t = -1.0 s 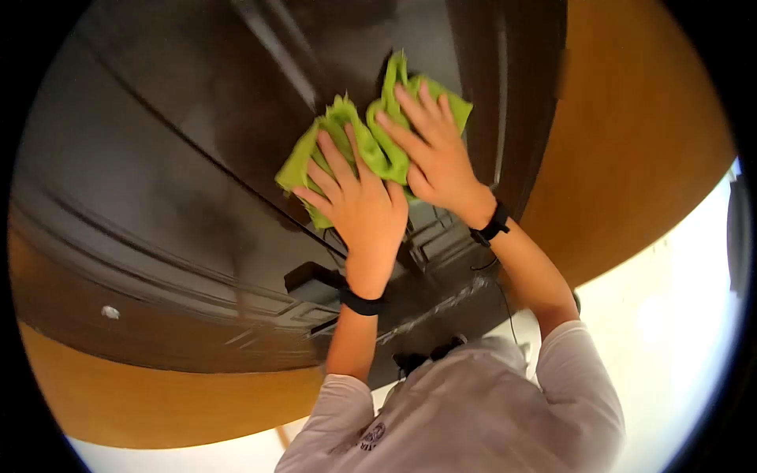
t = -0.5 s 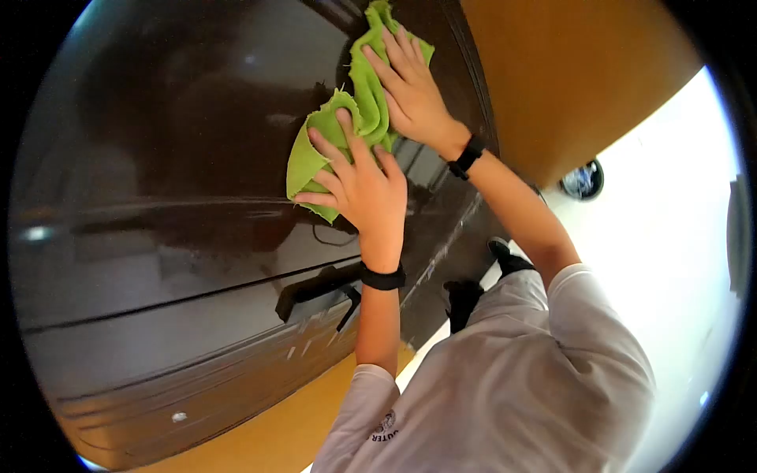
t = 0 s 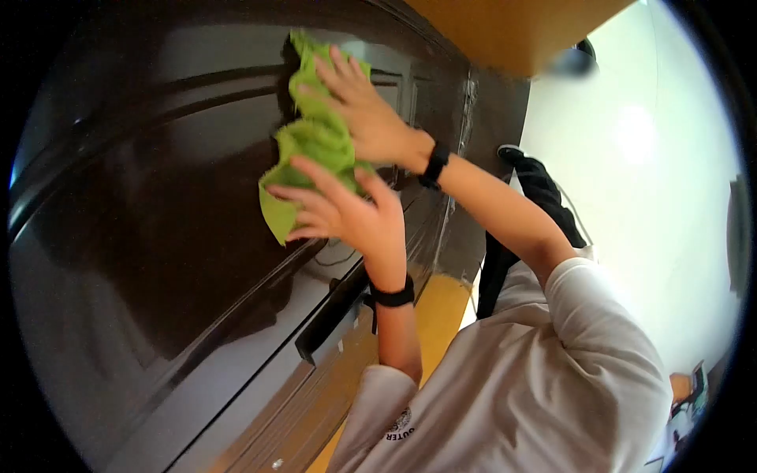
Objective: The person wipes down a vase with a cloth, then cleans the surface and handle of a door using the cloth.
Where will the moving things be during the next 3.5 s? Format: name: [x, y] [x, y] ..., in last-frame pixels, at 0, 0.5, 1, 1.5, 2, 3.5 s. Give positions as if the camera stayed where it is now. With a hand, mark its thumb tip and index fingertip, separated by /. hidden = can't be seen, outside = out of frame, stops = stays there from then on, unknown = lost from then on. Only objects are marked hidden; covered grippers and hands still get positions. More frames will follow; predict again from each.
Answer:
green cleaning cloth: [315, 136] [321, 194] [356, 199] [462, 236] [546, 305] [505, 380]
left hand: [356, 174]/[297, 158] [385, 220]/[313, 218] [395, 236]/[343, 229] [435, 238]/[436, 237] [488, 259]/[473, 257] [593, 361]/[598, 356]
right hand: [322, 129]/[302, 87] [320, 176]/[309, 128] [351, 204]/[345, 170] [478, 226]/[468, 219] [539, 283]/[541, 298] [526, 369]/[516, 367]

